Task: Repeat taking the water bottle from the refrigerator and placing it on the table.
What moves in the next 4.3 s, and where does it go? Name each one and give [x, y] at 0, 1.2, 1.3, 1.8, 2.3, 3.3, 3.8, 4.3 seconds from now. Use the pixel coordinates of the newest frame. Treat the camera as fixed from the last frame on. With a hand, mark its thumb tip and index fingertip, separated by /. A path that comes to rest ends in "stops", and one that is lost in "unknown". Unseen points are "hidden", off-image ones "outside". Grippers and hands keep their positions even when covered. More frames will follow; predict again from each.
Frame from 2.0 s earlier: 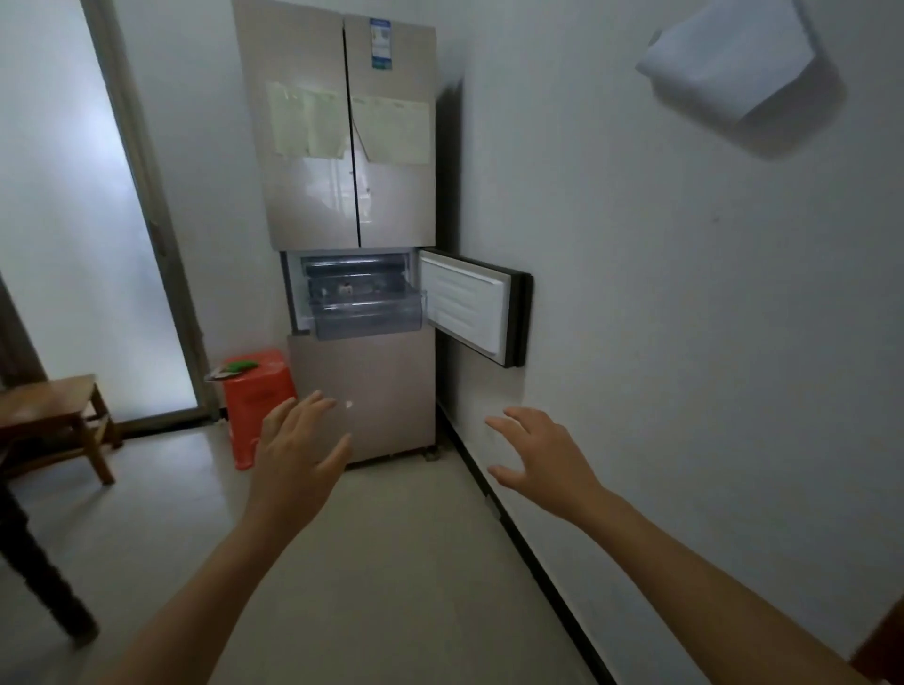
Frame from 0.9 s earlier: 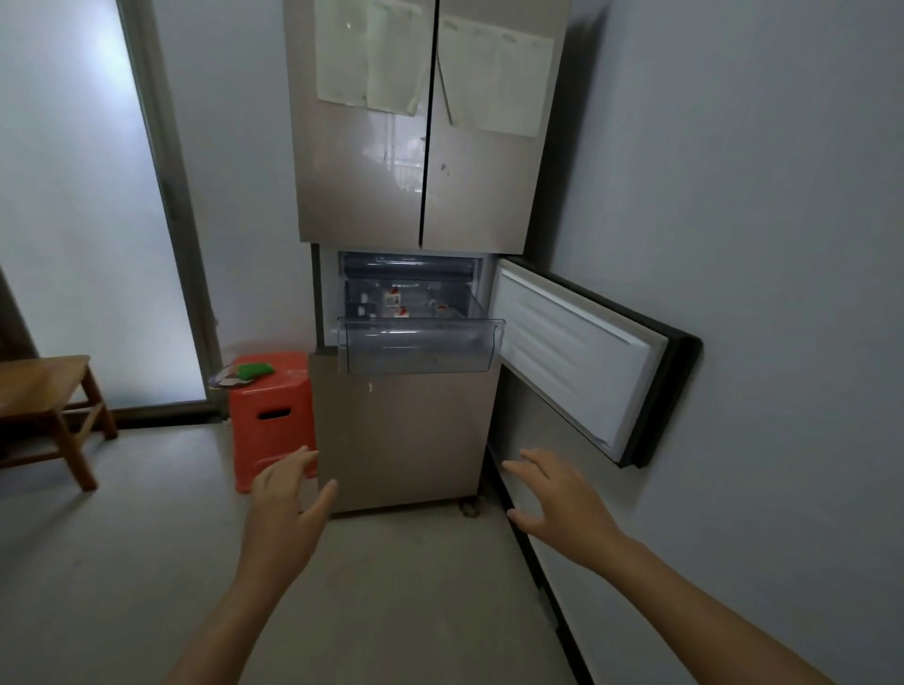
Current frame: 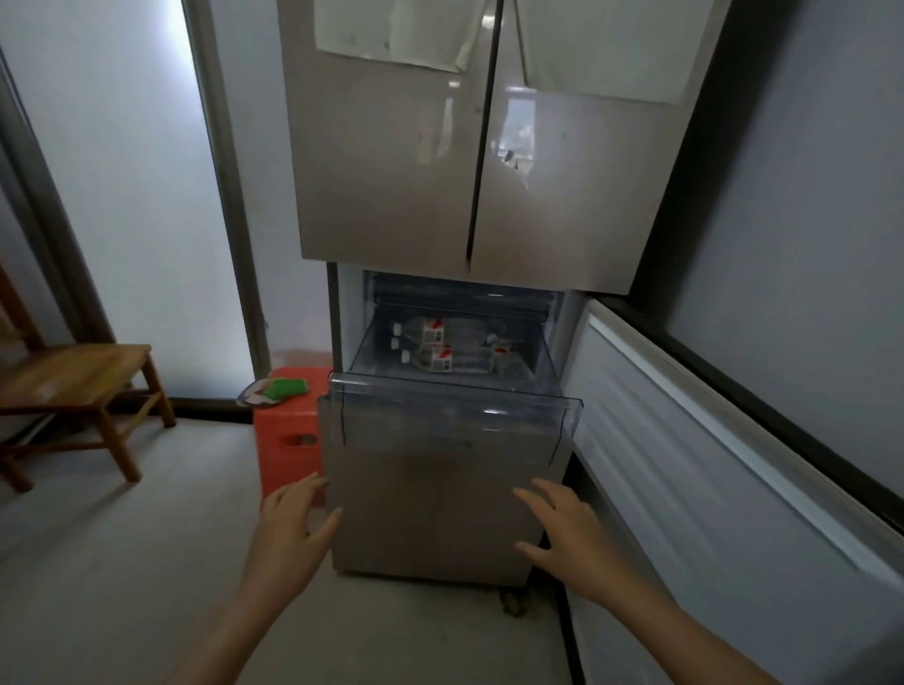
clear water bottle with red and white label: [442, 332] [442, 332] [442, 332] [434, 333] [443, 346] [488, 362] stops
left hand: [333, 516]/[326, 484] [391, 358]/[383, 366] [389, 356]/[382, 364] [383, 353]/[377, 357] [391, 357]/[385, 365] [423, 365]/[408, 338] [417, 366]/[412, 356] [425, 354]/[414, 350]
right hand: [510, 533]/[509, 473] [432, 364]/[429, 345] [426, 364]/[420, 341] [425, 333]/[415, 313] [447, 378]/[427, 342] [473, 359]/[505, 322] stops

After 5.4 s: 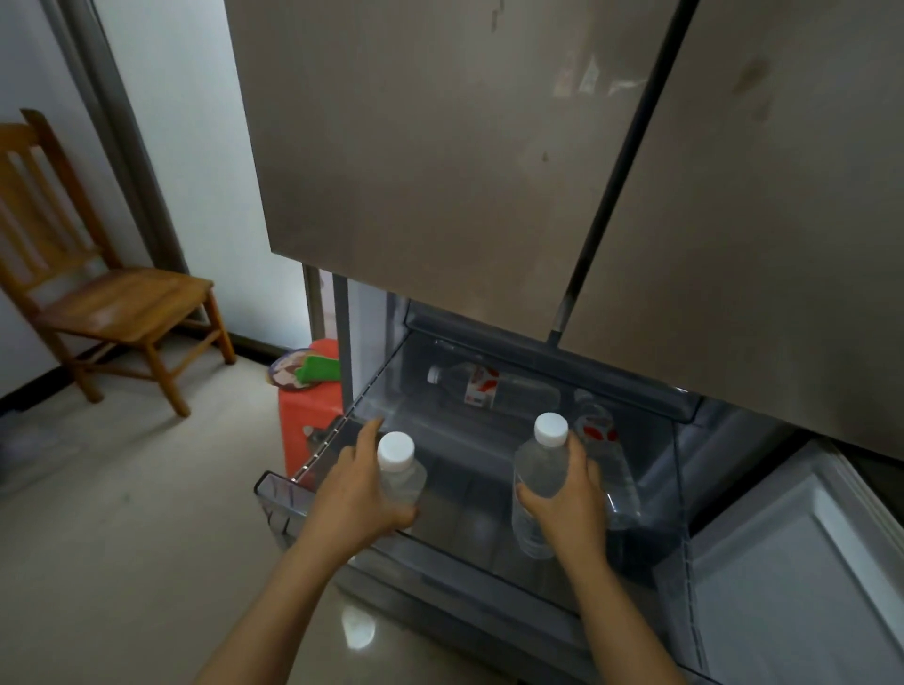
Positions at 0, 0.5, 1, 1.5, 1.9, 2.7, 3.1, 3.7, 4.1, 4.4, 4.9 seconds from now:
clear water bottle with red and white label: [541, 484] [520, 492] [445, 411] [35, 610] outside hidden hidden hidden hidden hidden hidden
clear water bottle with red and white label: [397, 487] [413, 576] [117, 500] outside hidden hidden hidden hidden hidden hidden hidden
left hand: [422, 505]/[387, 416] [396, 485]/[361, 430] [61, 448]/[1, 416] outside unknown
right hand: [516, 484]/[558, 426] [498, 493]/[517, 426] [409, 444]/[456, 343] outside outside unknown

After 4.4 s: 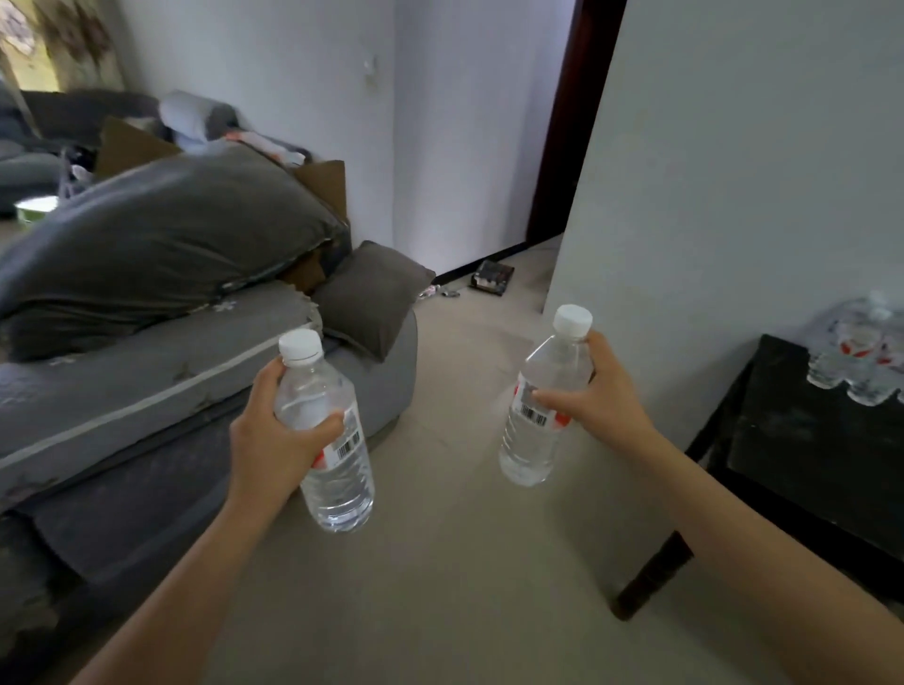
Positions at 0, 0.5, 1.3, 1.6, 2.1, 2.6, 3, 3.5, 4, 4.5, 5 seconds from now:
clear water bottle with red and white label: [545, 398] [553, 377] [628, 310] [632, 298] [663, 302] [758, 338] [852, 375] outside outside outside outside
clear water bottle with red and white label: [325, 432] [385, 367] [543, 278] [569, 271] [619, 265] [712, 282] [783, 319] [878, 376] outside outside outside
left hand: [341, 415]/[297, 353] [396, 340]/[376, 296] [558, 250]/[546, 224] [580, 244]/[573, 224] [631, 238]/[631, 226] [729, 263]/[731, 246] [802, 311]/[812, 283] [901, 362]/outside outside outside outside
right hand: [529, 396]/[556, 335] [537, 362]/[565, 325] [616, 294]/[646, 274] [622, 278]/[652, 267] [654, 279]/[693, 275] [755, 311]/[805, 309] [846, 347]/outside outside outside outside outside

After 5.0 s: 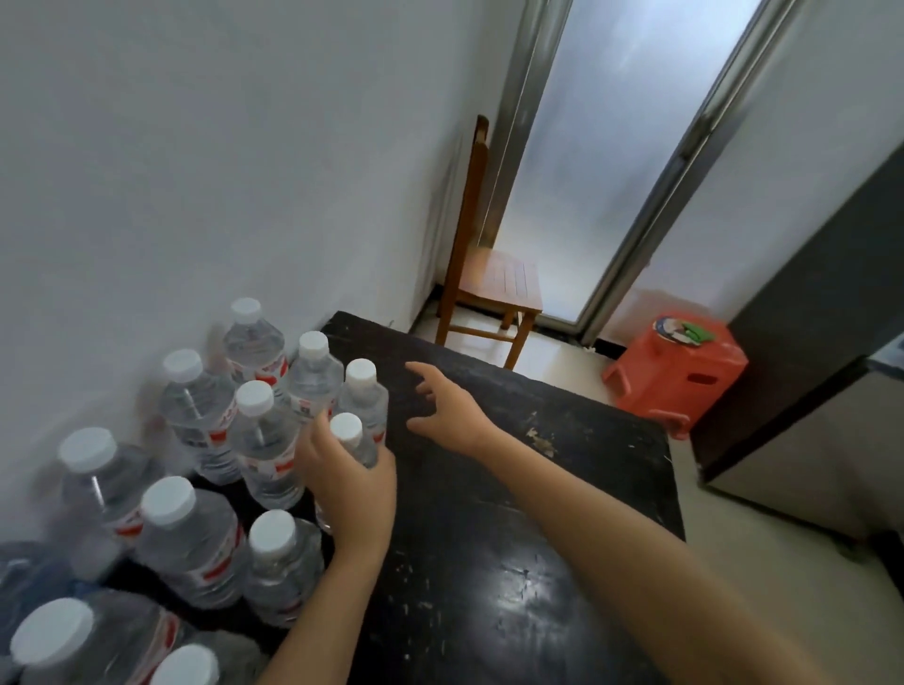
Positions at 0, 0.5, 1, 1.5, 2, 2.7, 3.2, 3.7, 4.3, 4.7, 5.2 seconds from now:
left hand: [380, 442]/[331, 407] [471, 604]/[429, 534] outside outside unknown
right hand: [407, 420]/[409, 360] [574, 576]/[565, 506] outside outside unknown

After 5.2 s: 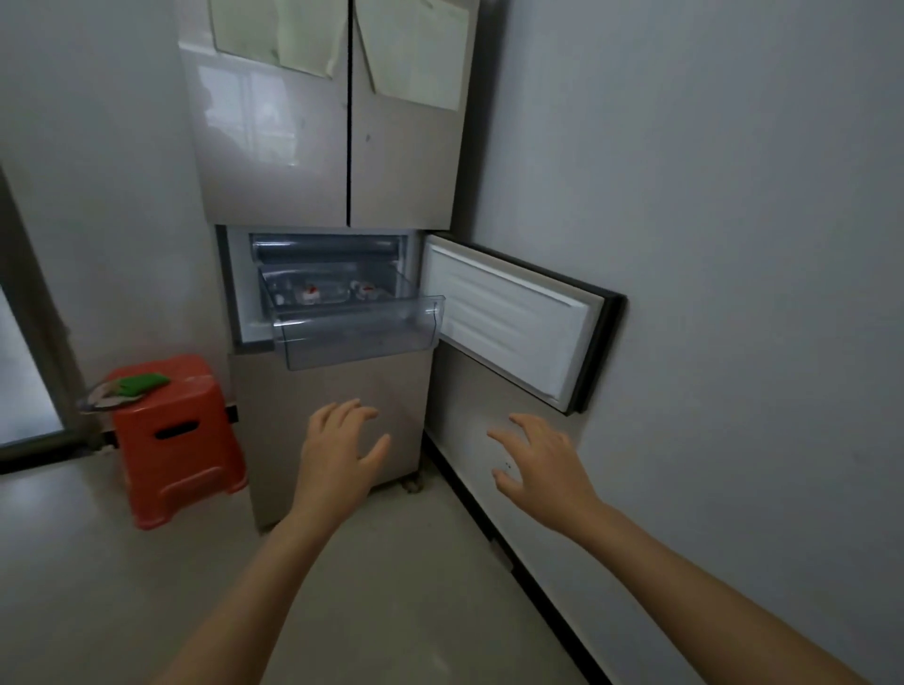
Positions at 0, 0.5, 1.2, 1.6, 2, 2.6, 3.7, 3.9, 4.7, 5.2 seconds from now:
clear water bottle with red and white label: [314, 294] [314, 294] [314, 294] [314, 294] [314, 294] [314, 292] [315, 294] [310, 292] [316, 285] [335, 250]
clear water bottle with red and white label: [369, 292] [369, 292] [369, 292] [369, 292] [369, 292] [369, 292] [378, 300] [379, 304] [387, 288] [412, 251]
left hand: [381, 429]/[371, 404] [349, 346]/[337, 337] [344, 294]/[333, 299] [311, 275]/[303, 278] [304, 277]/[300, 285] [304, 276]/[301, 281] [323, 281]/[298, 274] [317, 279]/[291, 273] [329, 275]/[307, 266] [348, 248]/[321, 229]
right hand: [495, 477]/[492, 443] [419, 352]/[418, 327] [403, 306]/[402, 292] [363, 275]/[363, 264] [334, 295]/[328, 280] [317, 290]/[314, 292] [361, 294]/[366, 284] [364, 300]/[374, 287] [388, 290]/[379, 262] [413, 264]/[417, 228]

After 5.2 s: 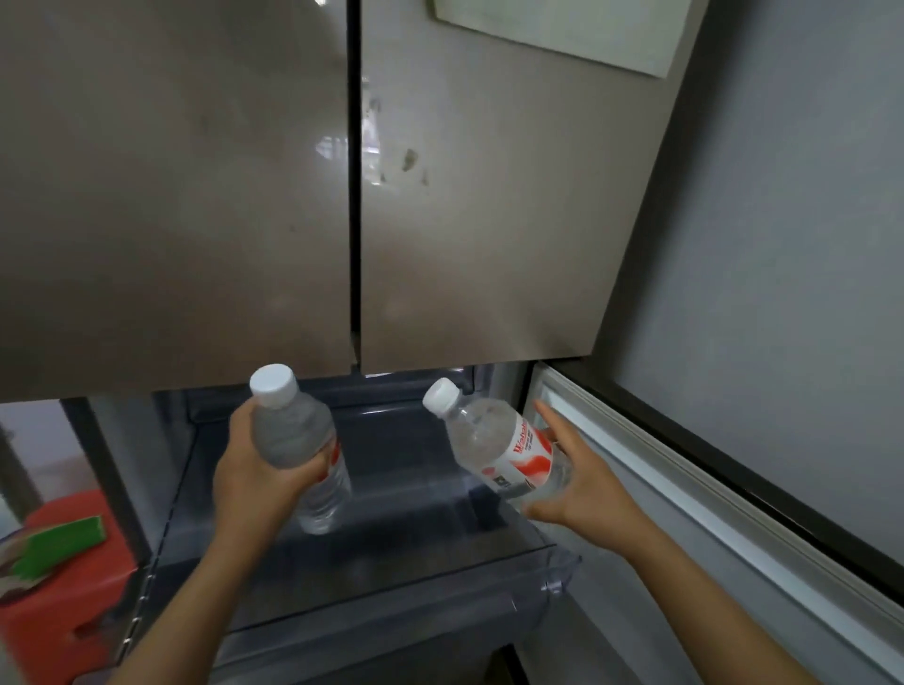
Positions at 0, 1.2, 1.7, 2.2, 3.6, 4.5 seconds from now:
clear water bottle with red and white label: [506, 451] outside hidden hidden hidden hidden

